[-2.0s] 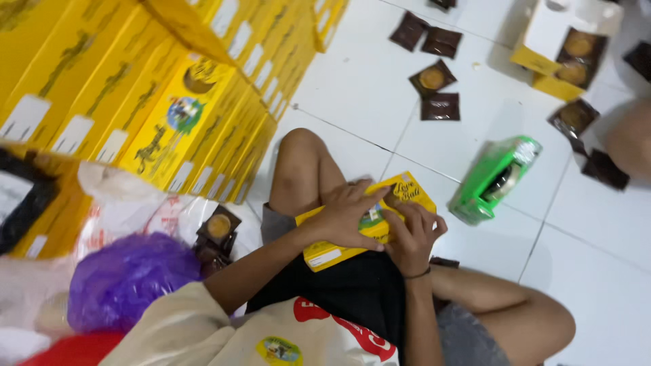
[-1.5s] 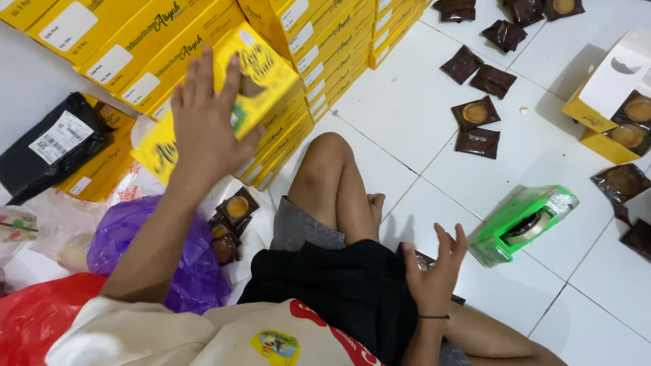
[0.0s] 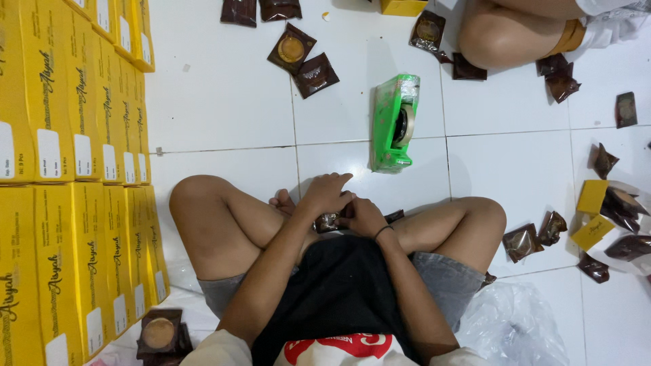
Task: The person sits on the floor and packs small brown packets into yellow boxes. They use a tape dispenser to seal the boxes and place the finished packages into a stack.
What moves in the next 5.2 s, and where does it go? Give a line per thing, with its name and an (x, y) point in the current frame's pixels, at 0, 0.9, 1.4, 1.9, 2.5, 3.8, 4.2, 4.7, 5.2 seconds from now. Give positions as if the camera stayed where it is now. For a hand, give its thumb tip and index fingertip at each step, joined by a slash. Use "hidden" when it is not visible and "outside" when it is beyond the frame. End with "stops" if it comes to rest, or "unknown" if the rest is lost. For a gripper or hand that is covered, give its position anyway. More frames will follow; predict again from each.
yellow printed box: (404, 6) (404, 6) (404, 6) (452, 150) (362, 206) (317, 162) (313, 164) (318, 154) (312, 152)
left hand: (355, 200)/(352, 182) (352, 202)/(351, 185) (354, 202)/(353, 185) (354, 201)/(351, 184) (362, 204)/(373, 179) (322, 177)/(335, 140) (336, 171)/(328, 138) (324, 172)/(313, 134) (328, 172)/(305, 129)
right hand: (336, 227)/(345, 213) (335, 217)/(340, 211) (337, 215)/(339, 203) (417, 146)/(455, 147) (417, 197)/(403, 175) (344, 177)/(365, 193) (409, 168)/(402, 168) (331, 175)/(329, 176) (343, 174)/(357, 192)

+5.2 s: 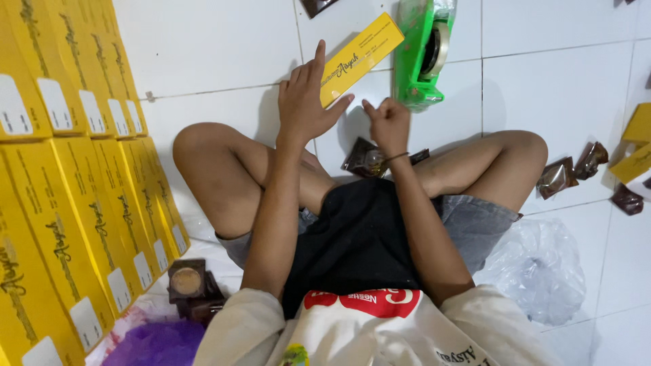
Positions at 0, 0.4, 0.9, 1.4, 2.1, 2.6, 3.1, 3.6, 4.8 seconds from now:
yellow printed box: (341, 71) (344, 61) (363, 47) (350, 56) (373, 95) (383, 105) (387, 92) (386, 158) outside
left hand: (352, 101)/(323, 47) (329, 78)/(324, 53) (357, 93)/(327, 52) (345, 95)/(346, 64) (381, 128)/(352, 77) (389, 129)/(378, 100) (392, 139)/(369, 96) (362, 174)/(388, 122) outside
right hand: (369, 104)/(385, 124) (448, 95)/(436, 98) (406, 115)/(401, 121) (364, 96)/(371, 111) (446, 96)/(445, 91) (414, 117)/(407, 126) (379, 153)/(396, 159) (368, 171)/(387, 130) (335, 202)/(317, 182)

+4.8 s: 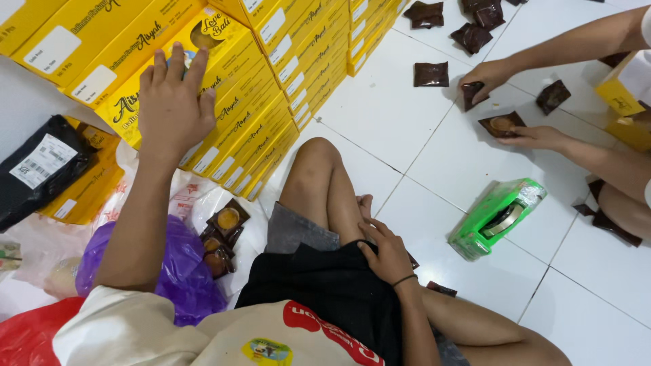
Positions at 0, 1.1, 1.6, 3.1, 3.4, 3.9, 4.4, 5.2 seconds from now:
yellow printed box: (175, 81) (176, 83) (186, 74) hidden hidden hidden hidden hidden
green tape dispenser: (497, 219) (497, 219) (497, 219) (482, 203) stops
left hand: (210, 100)/(205, 57) (248, 20)/(215, 19) (414, 159)/(427, 123) (449, 222)/(449, 214) (408, 223)/(416, 207) (451, 224)/(465, 202) (442, 226)/(449, 218) (446, 225)/(451, 217)
right hand: (362, 248)/(361, 228) (362, 244)/(371, 228) (388, 257)/(401, 237) (453, 232)/(458, 225) (444, 225)/(467, 221) (445, 226)/(458, 220) (452, 226)/(455, 226) (457, 227)/(454, 229)

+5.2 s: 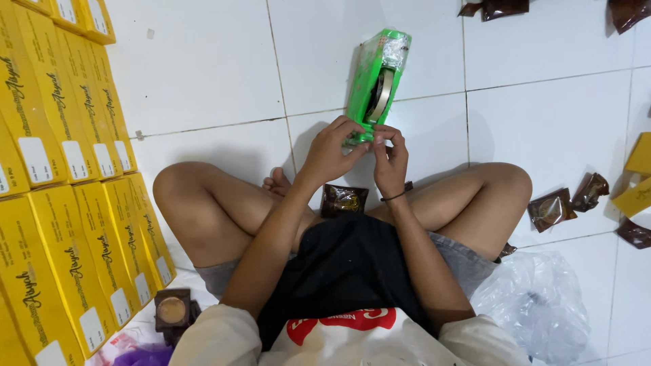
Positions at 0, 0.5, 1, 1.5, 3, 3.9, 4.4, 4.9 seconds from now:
yellow printed box: outside outside outside outside outside outside (460, 139) (453, 143)
right hand: (377, 141)/(375, 143) (373, 138)/(375, 142) (375, 136)/(372, 139) (374, 139)/(369, 136) (373, 142)/(370, 137) (371, 141)/(367, 136) (440, 130)/(477, 115) (434, 127)/(488, 119)

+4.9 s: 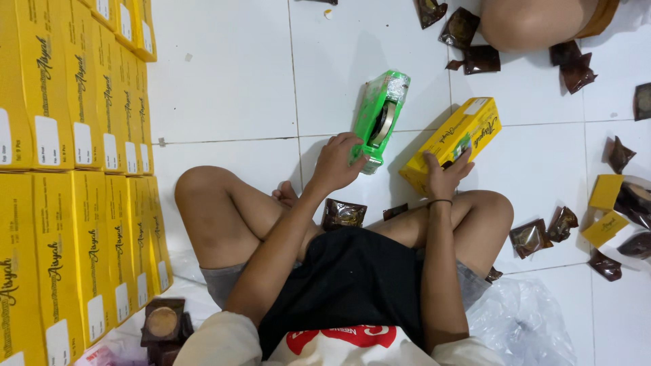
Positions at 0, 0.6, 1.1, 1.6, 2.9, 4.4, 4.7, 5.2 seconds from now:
yellow printed box: (453, 145) (434, 128) (488, 122) (509, 148) (312, 129) (312, 146) (311, 138) (315, 124)
green tape dispenser: (380, 120) (380, 121) (405, 119) (381, 101) stops
left hand: (368, 163)/(365, 149) (363, 161)/(358, 140) (434, 164)/(434, 115) (445, 119)/(471, 109) (335, 138)/(346, 93) (347, 144)/(348, 116) (325, 142)/(322, 104) (311, 170)/(305, 125)
right hand: (428, 151)/(473, 147) (434, 182)/(465, 149) (531, 147)/(548, 128) (527, 191)/(546, 169) (386, 171)/(434, 152) (401, 138)/(400, 141) (385, 154)/(383, 162) (315, 162)/(335, 175)

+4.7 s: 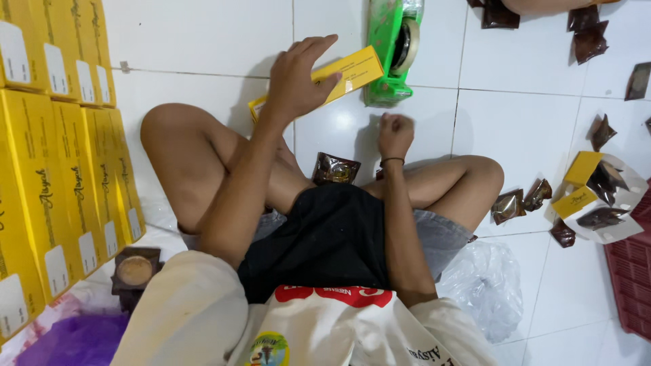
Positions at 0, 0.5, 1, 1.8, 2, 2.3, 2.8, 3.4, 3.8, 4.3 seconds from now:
yellow printed box: (317, 86) (324, 69) (320, 75) (336, 65) (342, 66) (344, 71) (357, 60) (354, 64) (356, 82) (350, 84)
left hand: (331, 93)/(333, 46) (311, 123)/(308, 70) (332, 105)/(313, 67) (341, 92)/(324, 61) (339, 98)/(333, 65) (337, 103)/(328, 78) (362, 107)/(328, 49) (361, 103)/(346, 71) (332, 98)/(337, 63) (322, 74)/(339, 70)
right hand: (391, 114)/(387, 123) (316, 115)/(338, 132) (389, 111)/(385, 119) (498, 105)/(468, 100) (409, 80)/(449, 66) (335, 119)/(312, 117) (414, 95)/(417, 92) (394, 118)/(387, 129) (361, 109)/(385, 74) (345, 110)/(372, 76)

